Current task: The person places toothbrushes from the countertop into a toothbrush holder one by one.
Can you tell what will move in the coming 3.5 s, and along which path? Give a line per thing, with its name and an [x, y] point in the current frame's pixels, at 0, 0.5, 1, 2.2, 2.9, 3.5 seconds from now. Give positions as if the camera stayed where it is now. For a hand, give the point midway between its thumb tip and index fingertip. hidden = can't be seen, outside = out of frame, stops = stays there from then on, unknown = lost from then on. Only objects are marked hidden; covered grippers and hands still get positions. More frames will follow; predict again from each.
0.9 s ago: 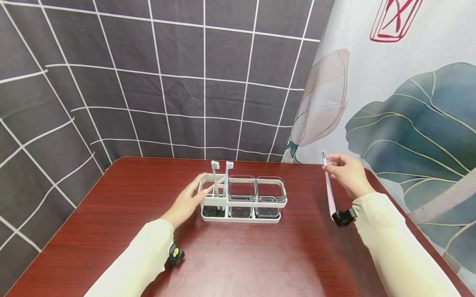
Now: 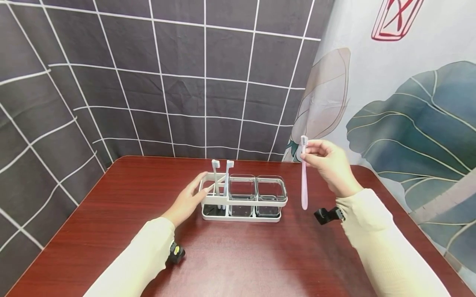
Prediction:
pink toothbrush: [304, 172] [290, 166] [276, 161] [236, 162] [224, 170] [216, 182]
right hand: [304, 151] [291, 145] [280, 140] [245, 146] [227, 159] [217, 170]

